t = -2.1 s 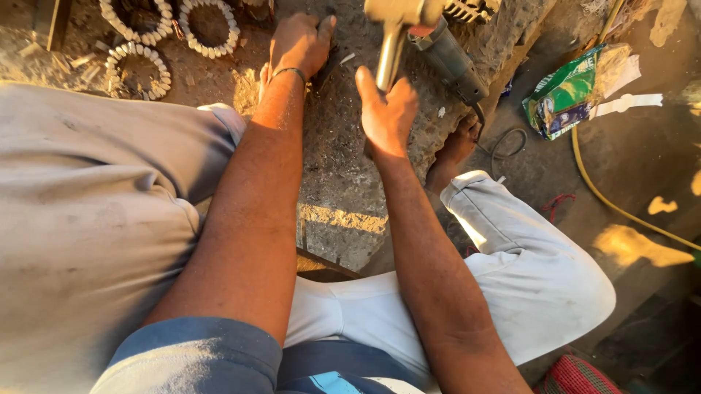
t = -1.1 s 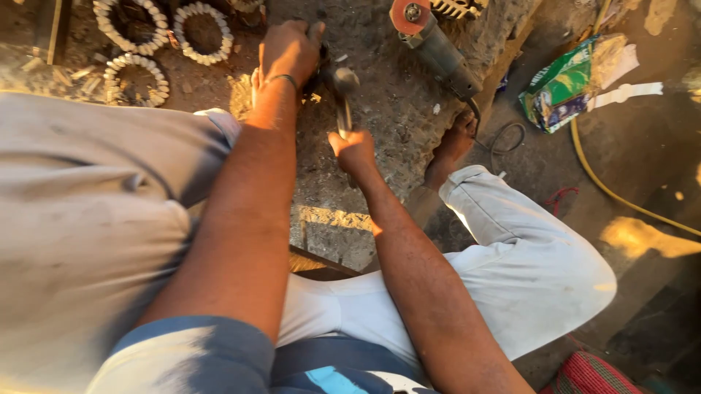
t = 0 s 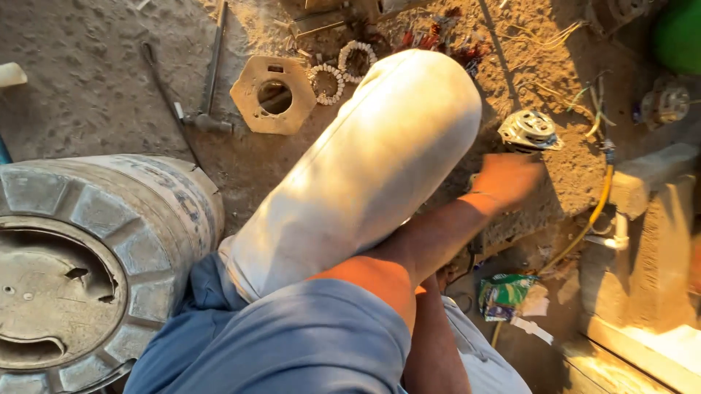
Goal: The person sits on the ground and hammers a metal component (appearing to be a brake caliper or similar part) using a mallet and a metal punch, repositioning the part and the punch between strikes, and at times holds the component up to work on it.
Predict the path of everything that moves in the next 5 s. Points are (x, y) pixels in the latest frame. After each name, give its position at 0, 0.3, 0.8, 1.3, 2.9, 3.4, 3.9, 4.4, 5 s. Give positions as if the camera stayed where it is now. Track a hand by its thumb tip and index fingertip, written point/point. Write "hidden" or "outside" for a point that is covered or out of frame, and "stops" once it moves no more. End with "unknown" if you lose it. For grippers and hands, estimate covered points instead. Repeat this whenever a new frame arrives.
steel-handled hammer: hidden hidden hidden hidden hidden hidden (405, 221) (406, 222) (383, 231)
metal punch: hidden hidden hidden hidden hidden hidden hidden (459, 158) (446, 142)
left hand: (526, 181)/(528, 179) outside (435, 196)/(441, 183) unknown
right hand: (392, 241)/(397, 242) (411, 237)/(415, 233) (432, 243)/(434, 231) (440, 256)/(442, 241) (429, 282)/(435, 273) (418, 257)/(425, 251) (403, 238)/(409, 238) (404, 241)/(407, 240) (380, 248)/(382, 248)

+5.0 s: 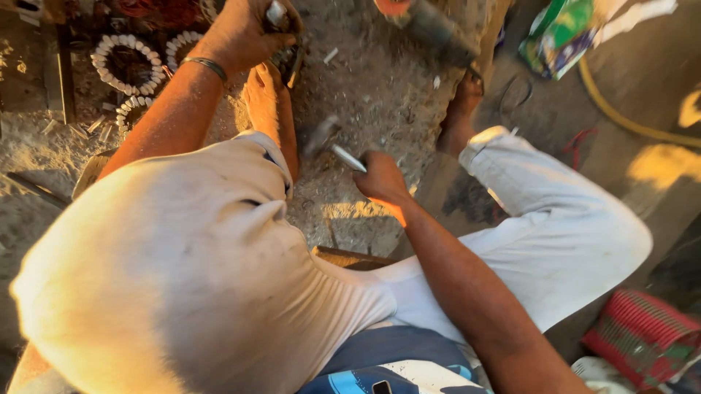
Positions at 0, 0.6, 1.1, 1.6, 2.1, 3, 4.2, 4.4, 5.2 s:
steel-handled hammer: (344, 155) (321, 23) (407, 134) (533, 264) (562, 224) (509, 167) (489, 148) (511, 106) (392, 94)
metal punch: (278, 20) (281, 19) (289, 8) hidden hidden (327, 85) (358, 65) (365, 66) (352, 72)
left hand: (294, 39)/(294, 25) (301, 39)/(301, 20) (299, 26)/(302, 13) outside unknown
right hand: (356, 173)/(360, 168) (323, 48)/(345, 70) (398, 168)/(409, 188) (495, 294)/(495, 303) (515, 265)/(513, 267) (475, 222)/(475, 226) (459, 185)/(463, 198) (470, 153)/(470, 166) (382, 114)/(393, 126)

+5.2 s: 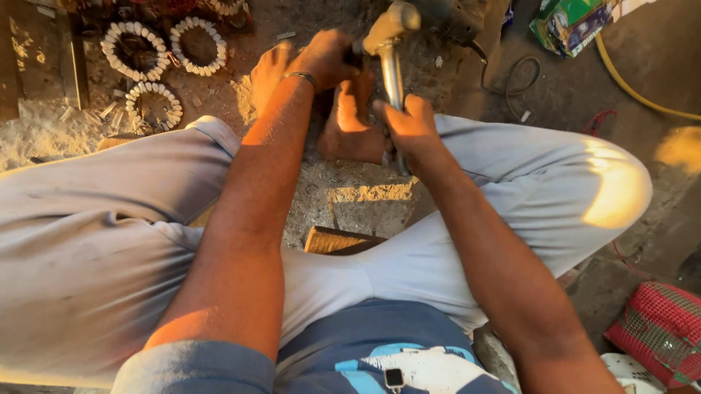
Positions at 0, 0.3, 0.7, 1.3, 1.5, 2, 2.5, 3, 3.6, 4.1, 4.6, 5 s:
steel-handled hammer: (390, 66) (504, 27) (448, 38) (434, 34) (467, 35) (444, 38) (438, 45) (416, 60) (457, 48) (399, 66) (391, 71) (413, 66)
metal punch: (354, 53) (352, 48) (352, 45) (345, 41) (353, 46) (354, 48) (353, 51) (348, 51) (345, 51) (342, 54) (338, 52) (325, 61)
left hand: (359, 67)/(359, 48) (358, 67)/(353, 47) (355, 64)/(350, 43) (349, 60)/(342, 44) (353, 62)/(351, 41) (350, 65)/(348, 47) (351, 68)/(347, 50) (349, 69)/(344, 46) (350, 71)/(342, 48) (348, 75)/(340, 49) (351, 65)/(344, 52) (320, 86)/(321, 59)
right hand: (381, 87)/(394, 99) (462, 51)/(458, 73) (425, 74)/(430, 91) (406, 75)/(414, 87) (433, 58)/(439, 67) (426, 69)/(424, 78) (416, 75)/(423, 86) (400, 88)/(408, 96) (431, 61)/(433, 76) (385, 88)/(392, 106) (373, 92)/(383, 98) (391, 79)/(394, 93)

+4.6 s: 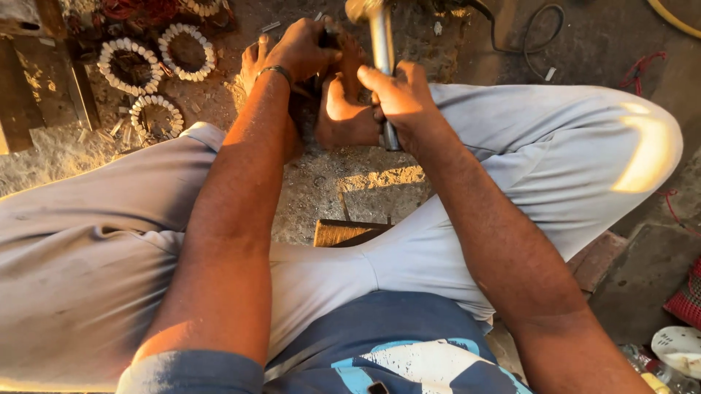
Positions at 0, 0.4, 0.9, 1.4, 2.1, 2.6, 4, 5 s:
steel-handled hammer: (381, 46) (401, 38) (394, 37) (390, 40) (386, 17) (343, 2) (372, 13) (379, 4)
metal punch: (328, 35) (317, 47) (311, 30) (305, 10) outside (321, 10) (318, 29) (313, 25)
dark metal component with shaft: (310, 86) (312, 80) (306, 64) (300, 59) stops
left hand: (342, 47)/(334, 34) (314, 73)/(312, 45) (295, 60)/(283, 43) outside (320, 2)/outside (336, 17)/(324, 1) (329, 45)/(329, 26) (324, 46)/(326, 24)
right hand: (364, 73)/(378, 77) (378, 55)/(385, 70) (374, 60)/(403, 58) (369, 59)/(382, 71) (372, 54)/(387, 68) (353, 18)/(367, 35) (361, 72)/(382, 85) (360, 65)/(370, 68)

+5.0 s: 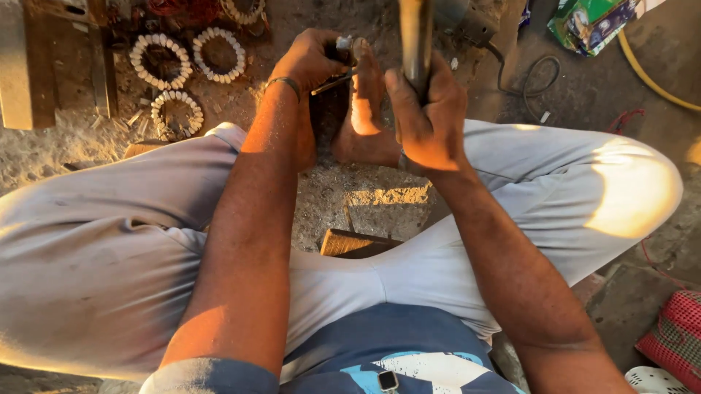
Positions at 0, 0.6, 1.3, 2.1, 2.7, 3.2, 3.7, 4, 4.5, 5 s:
steel-handled hammer: (415, 42) (427, 37) (373, 59) (418, 50) (419, 48) (419, 44) (414, 33) (370, 69) (374, 51) outside
metal punch: (340, 48) (342, 46) (342, 45) (348, 30) (348, 32) (348, 34) (341, 48) (341, 47) (346, 48) (349, 45)
left hand: (347, 68)/(352, 49) (350, 68)/(353, 50) (351, 68)/(357, 44) (360, 44)/(353, 28) (401, 80)/(400, 73) (369, 46)/(367, 33) (359, 67)/(360, 53) (357, 64)/(358, 49) stops
right hand: (391, 93)/(398, 96) (391, 77)/(408, 74) (365, 98)/(382, 104) (396, 78)/(407, 93) (394, 71)/(405, 86) (395, 71)/(407, 89) (390, 79)/(403, 88) (365, 107)/(386, 117) (371, 83)/(385, 99) (474, 12)/(470, 40)

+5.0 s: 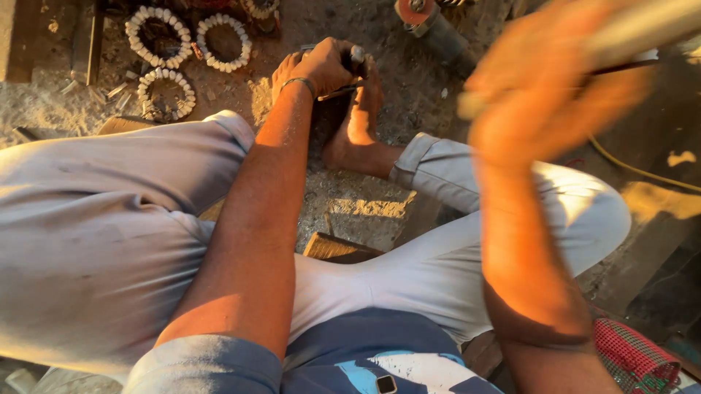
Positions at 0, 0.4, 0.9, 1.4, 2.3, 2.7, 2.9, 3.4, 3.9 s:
steel-handled hammer: (624, 38) (479, 33) (390, 78) (420, 45) (438, 57) (520, 46) (407, 85) (436, 105) (437, 97)
dark metal component with shaft: (337, 89) (337, 89) (337, 89) (337, 89) (337, 89) (337, 89) (337, 89) (363, 89) (347, 82)
left hand: (355, 76)/(360, 60) (359, 79)/(363, 54) (366, 77)/(373, 50) (365, 82)/(369, 56) (360, 85)/(369, 57) (362, 87)/(370, 59) (357, 88)/(365, 64) (366, 93)/(364, 71) (329, 105)/(335, 83)
right hand: (505, 47)/(493, 71) (438, 89)/(446, 116) (376, 116)/(384, 124) (396, 82)/(407, 91) (411, 106)/(419, 128) (433, 72)/(444, 84) (390, 131)/(397, 144) (415, 136)/(424, 145) (415, 132)/(427, 147)

